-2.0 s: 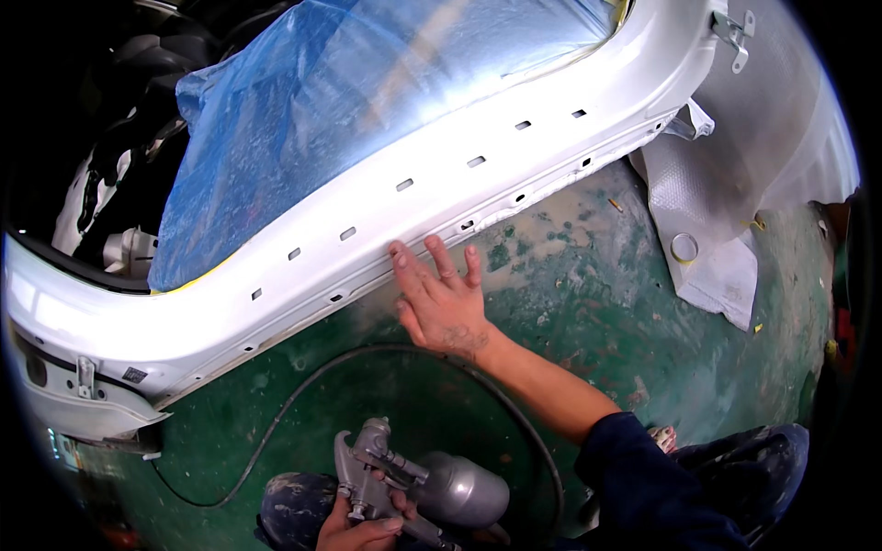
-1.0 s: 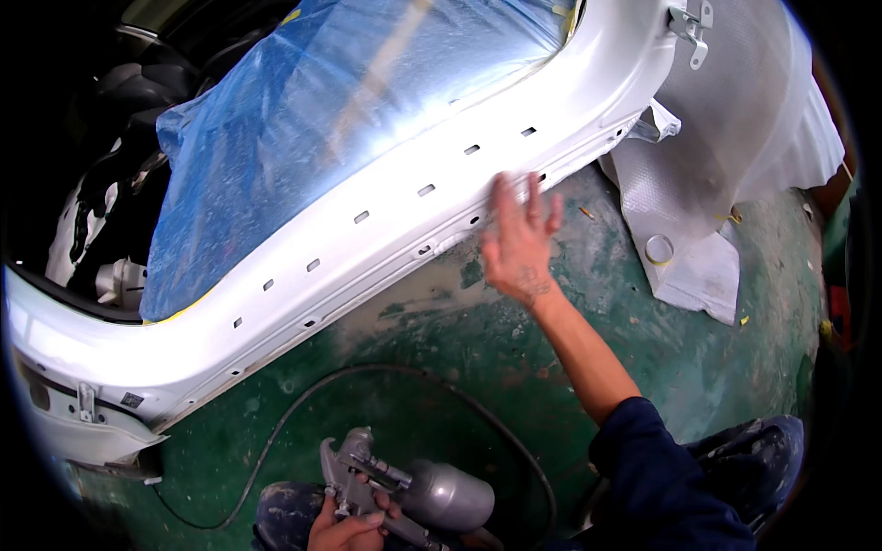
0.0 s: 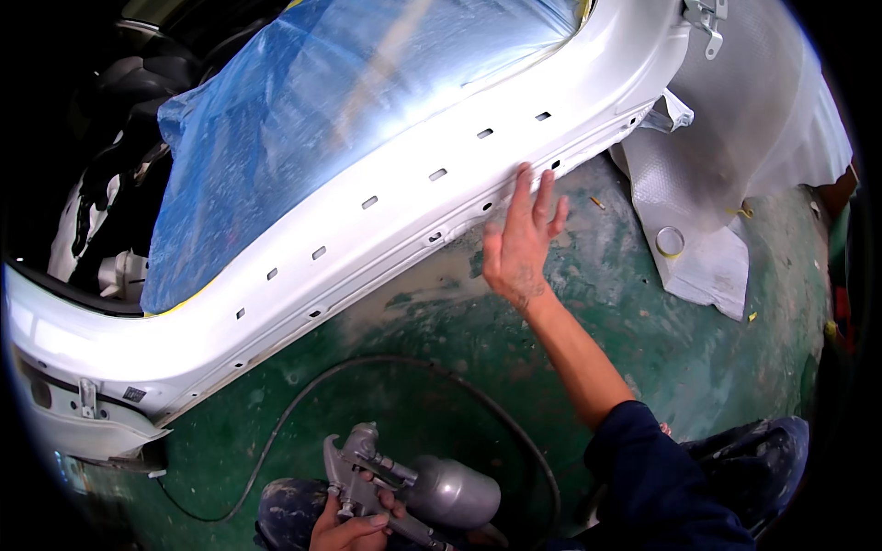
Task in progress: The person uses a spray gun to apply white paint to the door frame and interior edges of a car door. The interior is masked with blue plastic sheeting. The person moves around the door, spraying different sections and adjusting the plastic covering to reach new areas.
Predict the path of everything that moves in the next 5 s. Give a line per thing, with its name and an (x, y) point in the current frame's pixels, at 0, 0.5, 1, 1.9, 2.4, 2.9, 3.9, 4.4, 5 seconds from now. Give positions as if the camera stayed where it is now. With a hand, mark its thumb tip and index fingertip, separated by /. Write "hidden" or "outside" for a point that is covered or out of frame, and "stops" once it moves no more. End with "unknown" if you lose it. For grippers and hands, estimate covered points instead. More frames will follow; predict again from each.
silver spray gun with paint cup: (397, 478) (394, 478) (392, 479) (388, 481) (379, 488) (399, 462) (657, 303) (635, 305) (631, 304)
dark gray air hose: (402, 360) (402, 360) (402, 360) (402, 360) (402, 360) (402, 360) (463, 358) (420, 451) (454, 421)
left hand: (374, 534)/(363, 487) (374, 539)/(361, 491) (374, 542)/(362, 491) (371, 542)/(361, 492) (378, 542)/(361, 492) (420, 528)/(402, 462) (577, 490)/(577, 467) (512, 493)/(490, 485) (620, 373)/(624, 374)
right hand: (486, 226)/(525, 173) (390, 296)/(393, 244) (441, 245)/(474, 186) (365, 330)/(353, 282) (363, 336)/(350, 286) (435, 521)/(412, 449) (717, 268)/(684, 280) (663, 287)/(636, 303) (657, 300)/(633, 315)

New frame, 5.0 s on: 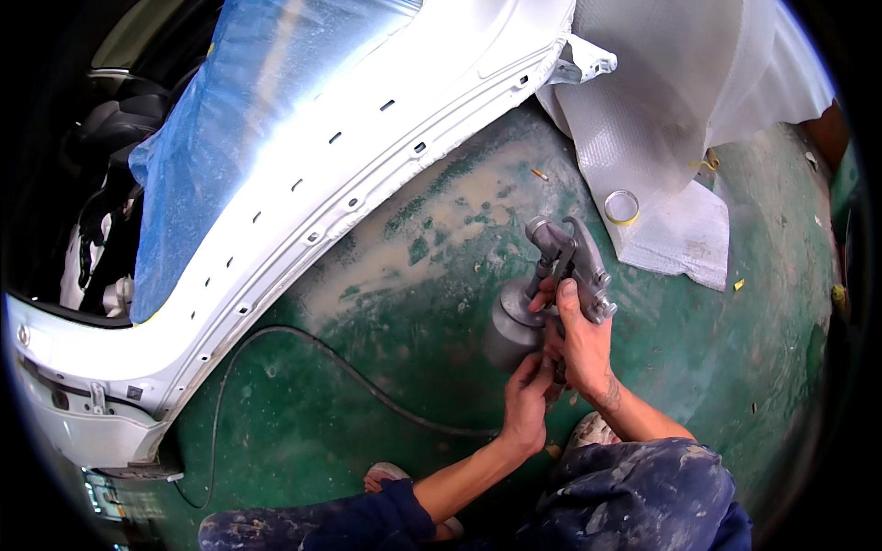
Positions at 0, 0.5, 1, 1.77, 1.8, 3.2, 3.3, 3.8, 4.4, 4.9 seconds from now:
silver spray gun with paint cup: (549, 282) (555, 274) (593, 204) (582, 215) (590, 206) (529, 244) (443, 295) (487, 253) (542, 240) (374, 306)
dark gray air hose: (393, 405) (395, 400) (411, 387) (413, 388) (415, 385) (404, 374) (397, 390) (389, 374) (360, 504) (334, 501)
left hand: (549, 359)/(557, 359) (553, 350)/(560, 343) (525, 410)/(517, 391) (520, 404)/(518, 391) (522, 402)/(520, 388) (466, 419)/(470, 404) (457, 430)/(461, 415) (447, 419)/(443, 405) (328, 523)/(311, 495) (298, 506)/(291, 489)
right hand: (565, 278)/(544, 295) (569, 270)/(549, 281) (614, 188)/(603, 218) (605, 197)/(602, 236) (610, 187)/(606, 226) (522, 265)/(534, 253) (434, 337)/(448, 312) (505, 249)/(513, 273) (543, 215)/(558, 268) (380, 274)/(397, 311)

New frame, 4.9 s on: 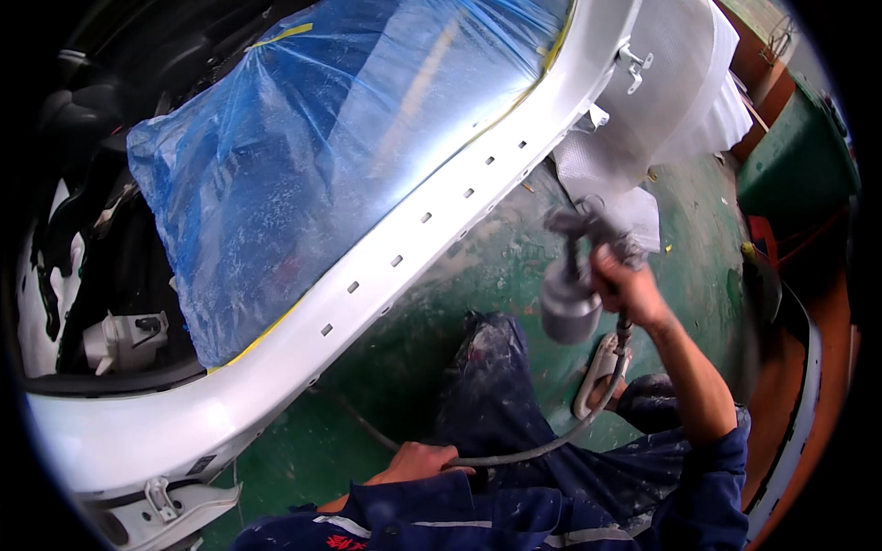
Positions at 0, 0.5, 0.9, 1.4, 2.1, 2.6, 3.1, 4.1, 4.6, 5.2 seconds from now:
silver spray gun with paint cup: (582, 264) (557, 282) (566, 212) (607, 208) (648, 128) (642, 98) (660, 90) (644, 121) (663, 148) (687, 150)
dark gray air hose: (475, 461) (470, 456) (487, 437) (507, 429) (545, 396) (561, 393) (577, 388) (570, 402) (534, 408) (512, 396)
left hand: (471, 473)/(448, 467) (461, 464)/(440, 457) (477, 447)/(457, 446) (496, 440)/(474, 437) (527, 410)/(514, 403) (546, 409)/(532, 405) (561, 404)/(551, 398) (552, 414)/(542, 407) (499, 421)/(486, 414) (476, 411)/(459, 404)
right hand: (598, 247)/(591, 265) (562, 280)/(539, 264) (573, 172)/(589, 206) (611, 198)/(608, 219) (634, 137)/(651, 135) (636, 112)/(652, 113) (660, 128)/(668, 94) (645, 136)/(657, 132) (659, 133)/(658, 149) (692, 122)/(688, 147)

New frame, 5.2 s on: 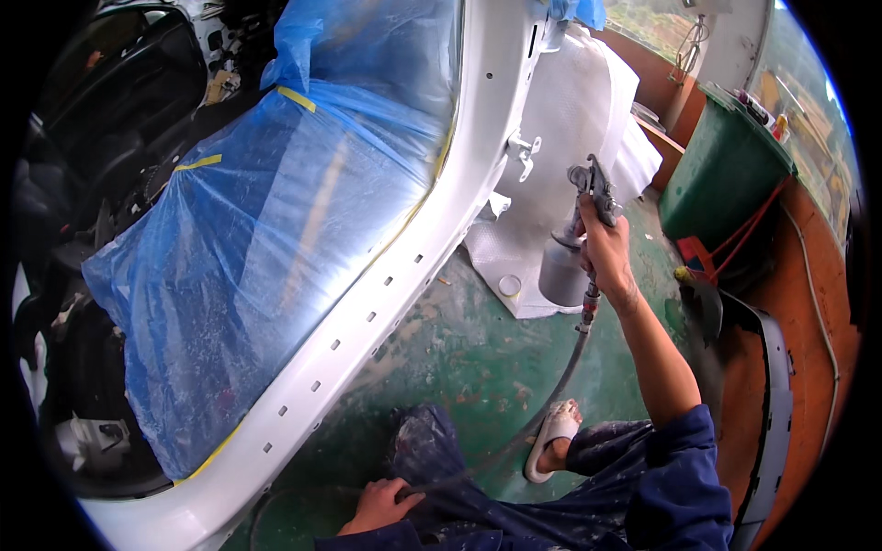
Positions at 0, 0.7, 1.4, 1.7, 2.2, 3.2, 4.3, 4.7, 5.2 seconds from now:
silver spray gun with paint cup: (579, 227) (532, 264) (538, 253) (549, 259) (539, 253) (512, 259) (512, 281) (501, 316) (505, 278)
dark gray air hose: (455, 479) (457, 490) (424, 480) (453, 470) (469, 476) (461, 492) (484, 489) (470, 474) (528, 339)
left hand: (422, 498)/(406, 493) (430, 503)/(423, 496) (387, 514)/(369, 508) (424, 498)/(407, 495) (451, 497)/(436, 495) (437, 518)/(419, 513) (470, 504)/(456, 498) (441, 473)/(429, 445) (456, 494)/(442, 471)
right hand: (581, 199)/(581, 223) (540, 241)/(538, 258) (575, 228)/(558, 240) (558, 232)/(551, 251) (548, 219)/(548, 239) (510, 231)/(510, 249) (502, 270)/(510, 274) (531, 306)/(510, 313) (512, 278)/(500, 287)

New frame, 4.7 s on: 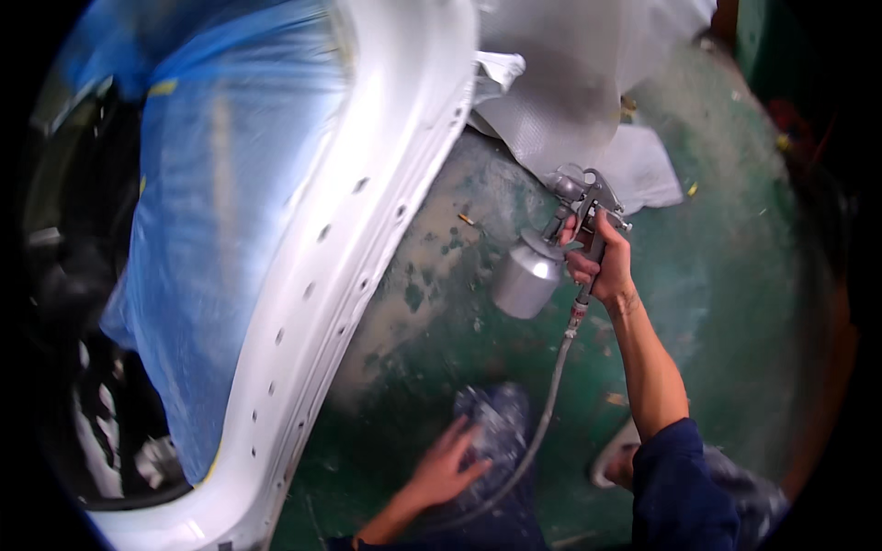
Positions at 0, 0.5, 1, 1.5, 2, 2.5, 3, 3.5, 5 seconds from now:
silver spray gun with paint cup: (560, 234) (559, 173) (540, 173) (567, 170) (563, 157) (561, 175) (562, 180) (553, 179) (534, 214)
dark gray air hose: (515, 478) (605, 266) (588, 253) (606, 238) (604, 236) (613, 244) (615, 248) (610, 251) (577, 274)
left hand: (489, 465)/(479, 426) (519, 479)/(507, 447) (473, 523)/(465, 491) unknown
right hand: (603, 211)/(572, 227) (569, 171)/(554, 188) (548, 172)/(538, 189) (584, 174)/(561, 184) (574, 154)/(561, 169) (572, 182)/(556, 189) (575, 194)/(559, 198) (561, 189)/(548, 194) (547, 223)/(525, 230)

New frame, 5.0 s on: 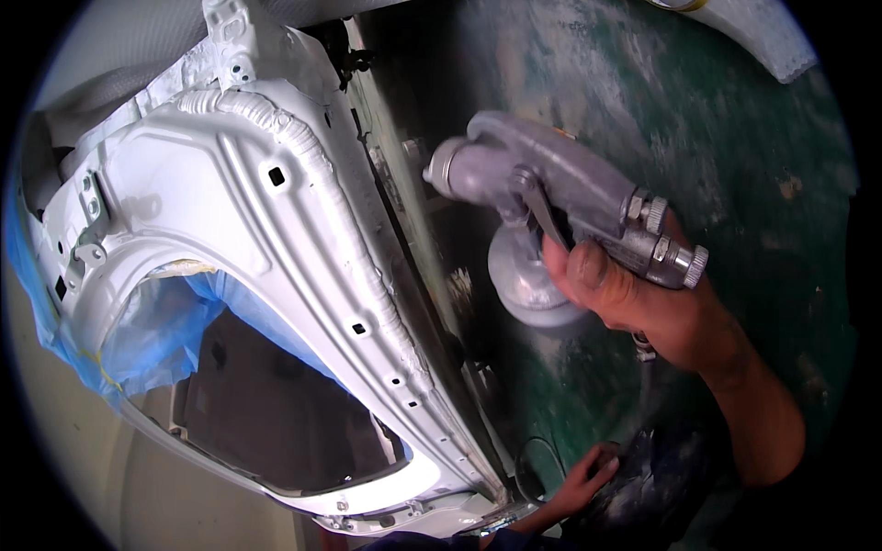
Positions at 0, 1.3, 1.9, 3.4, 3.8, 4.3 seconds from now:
silver spray gun with paint cup: (544, 214) (545, 400) (514, 457) (467, 497) (478, 484) (416, 516)
dark gray air hose: (644, 413) (493, 475) (485, 497) (447, 514) (460, 512) (599, 494)
left hand: (615, 463)/(617, 457) (592, 440)/(604, 417) (552, 485)/(565, 471) (502, 518)/(516, 517) (510, 511)/(529, 505) (594, 498)/(591, 481)
right hand: (565, 258)/(545, 260) (499, 458)/(517, 444) (481, 488)/(498, 489) (440, 532)/(455, 510) (459, 516)/(465, 503) (408, 525)/(435, 525)

